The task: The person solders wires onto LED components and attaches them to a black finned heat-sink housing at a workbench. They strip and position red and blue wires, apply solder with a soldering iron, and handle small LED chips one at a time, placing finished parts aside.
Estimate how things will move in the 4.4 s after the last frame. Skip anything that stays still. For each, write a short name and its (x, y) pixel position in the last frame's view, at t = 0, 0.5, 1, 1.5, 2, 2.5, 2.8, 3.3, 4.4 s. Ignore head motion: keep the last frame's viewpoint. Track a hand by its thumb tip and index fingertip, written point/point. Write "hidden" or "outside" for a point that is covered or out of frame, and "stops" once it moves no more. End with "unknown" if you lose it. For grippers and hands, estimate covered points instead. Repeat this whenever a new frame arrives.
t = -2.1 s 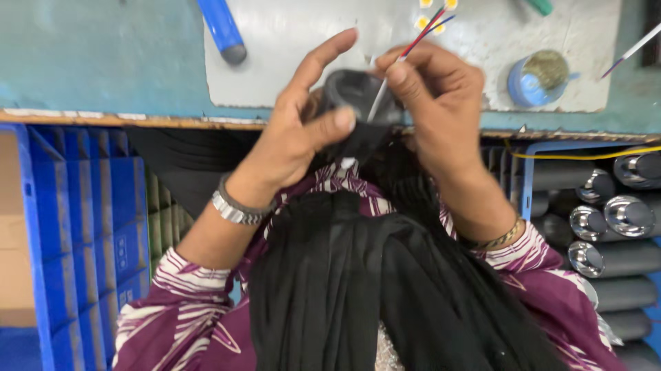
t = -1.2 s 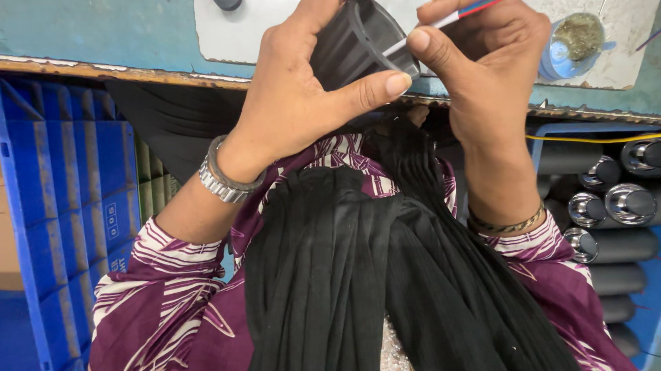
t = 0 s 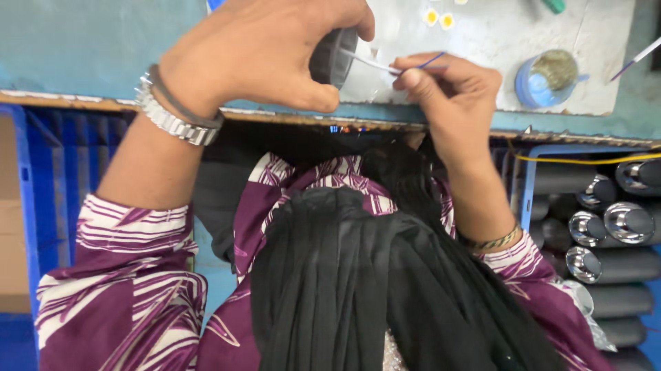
black finned heat-sink housing: (330, 57) (330, 9) stops
white cable with red, blue and green wires: (390, 69) (418, 50) (409, 72) (393, 77) (379, 91) (359, 87) (369, 61) (399, 69) (398, 86)
small blue flux cup: (546, 79) (546, 79) (546, 79) (546, 79) (546, 79) (546, 79) (546, 79) (449, 89) (439, 90)
left hand: (341, 93)/(369, 22) (394, 62)/(417, 24) (393, 81)/(398, 71) (383, 85)/(378, 82) (375, 97)/(369, 95) (364, 88)/(362, 83) (372, 64)/(368, 61) (398, 75)/(386, 74) (399, 85)/(385, 88)
right hand: (407, 69)/(403, 61) (419, 60)/(421, 43) (414, 72)/(420, 69) (399, 84)/(407, 79) (399, 103)/(401, 101) (498, 130)/(622, 96) (493, 97)/(645, 50) (427, 120)/(601, 37) (415, 127)/(590, 52)

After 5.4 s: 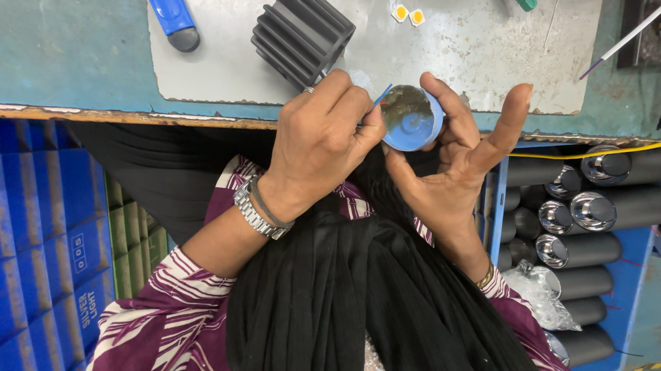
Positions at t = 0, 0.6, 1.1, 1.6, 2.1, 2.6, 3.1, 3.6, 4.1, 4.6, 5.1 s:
black finned heat-sink housing: (304, 38) (304, 38) (304, 38) (304, 38) (304, 38) (304, 38) (304, 38) (304, 38) outside outside outside
white cable with red, blue and green wires: (372, 107) (374, 104) (380, 114) (383, 115) (382, 117) (386, 134) (385, 136) (382, 124) (346, 47) (327, 58) (348, 78)
small blue flux cup: (410, 117) (428, 113) (438, 117) (431, 120) (434, 119) (437, 125) (446, 129) (466, 109) (553, 51) stops
yellow and white LED chip: (400, 13) (400, 13) (400, 13) (400, 13) (400, 13) (400, 13) (400, 13) (400, 13) (400, 13) (400, 13) (384, 50)
left hand: (375, 104)/(360, 110) (377, 108)/(363, 112) (378, 124)/(367, 119) (375, 125)/(364, 122) (374, 126)/(364, 122) (375, 136)/(378, 127) (377, 137)/(377, 128) (376, 129)/(373, 123) (345, 55)/(336, 46) (329, 63)/(327, 52) (350, 82)/(337, 79)
right hand: (389, 146)/(526, 109) (406, 139)/(567, 103) (413, 134)/(539, 98) (414, 137)/(548, 109) (417, 145)/(543, 113) (428, 152)/(563, 67) (438, 158)/(569, 64) (452, 142)/(594, 63) (494, 79)/(592, 42) (426, 24)/outside (402, 47)/outside

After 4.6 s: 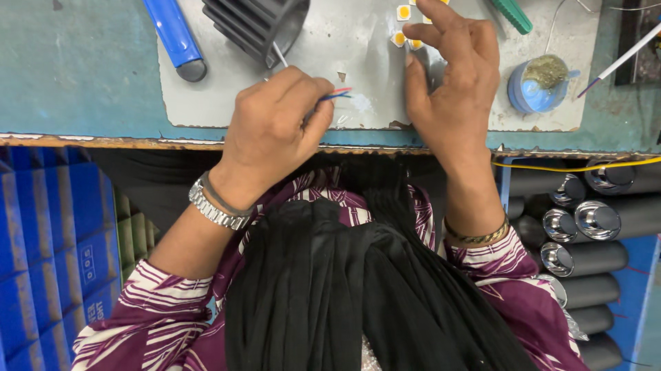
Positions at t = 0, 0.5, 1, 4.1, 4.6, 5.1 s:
black finned heat-sink housing: (256, 23) (275, 32) (327, 64) stops
white cable with red, blue and green wires: (327, 96) (348, 112) (353, 109) (377, 109) (375, 108) (366, 122)
yellow and white LED chip: (399, 39) (383, 79) (401, 83) (401, 83) (401, 83) (397, 91)
left hand: (330, 100)/(328, 92) (349, 116)/(337, 114) (352, 106)/(339, 108) (367, 110)/(365, 103) (365, 113)/(358, 105) (369, 125)/(364, 115)
right hand: (421, 62)/(424, 13) (399, 81)/(412, 37) (438, 82)/(474, 47) unknown

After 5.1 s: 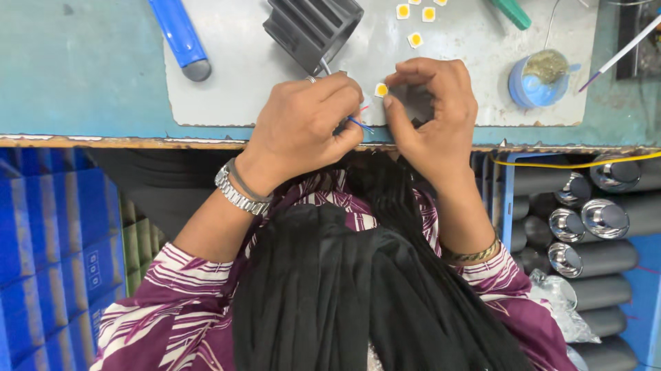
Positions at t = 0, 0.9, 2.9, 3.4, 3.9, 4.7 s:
white cable with red, blue and green wires: (352, 116) (365, 120) (371, 126) (373, 118) (368, 121) (367, 116)
right hand: (393, 97)/(405, 77) (407, 103)/(425, 77) unknown

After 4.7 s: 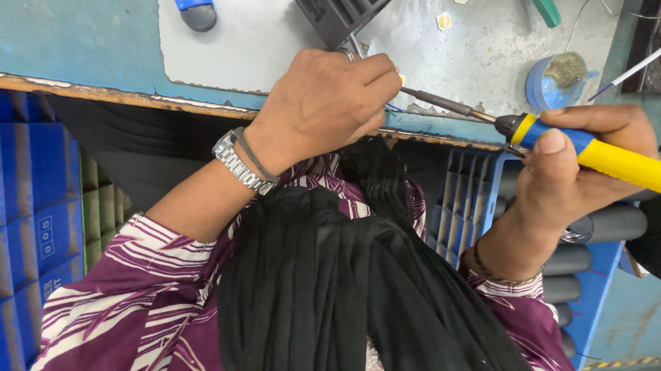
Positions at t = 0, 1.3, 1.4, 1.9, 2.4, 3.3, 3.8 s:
white cable with red, blue and green wires: (389, 105) (385, 104) (383, 103) (373, 103) stops
yellow and blue soldering iron: (542, 135) outside outside outside outside outside (660, 122)
left hand: (378, 102)/(381, 85) (376, 106)/(376, 89) (375, 102)/(376, 87) (369, 96)/(368, 90) (371, 93)/(361, 97) (366, 94)/(362, 95) (366, 93)/(362, 97)
right hand: (555, 139)/(566, 123) outside/(652, 196) outside outside outside outside outside

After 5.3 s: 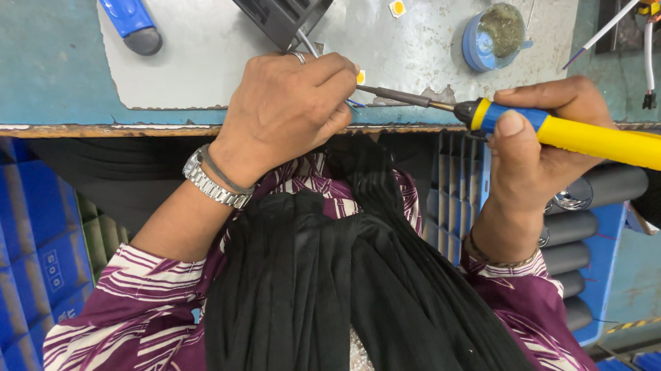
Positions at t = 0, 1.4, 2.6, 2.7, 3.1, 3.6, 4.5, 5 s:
yellow and blue soldering iron: (506, 120) (501, 110) (514, 110) (520, 113) (515, 109) (516, 111) (515, 110) (516, 116)
right hand: (509, 115)/(510, 107) (502, 111)/(511, 99) (517, 112)/(528, 105) (522, 110)/(532, 103) (520, 103)/(530, 96) (518, 106)/(528, 97) (521, 97)/(531, 97) (520, 105)/(530, 99)

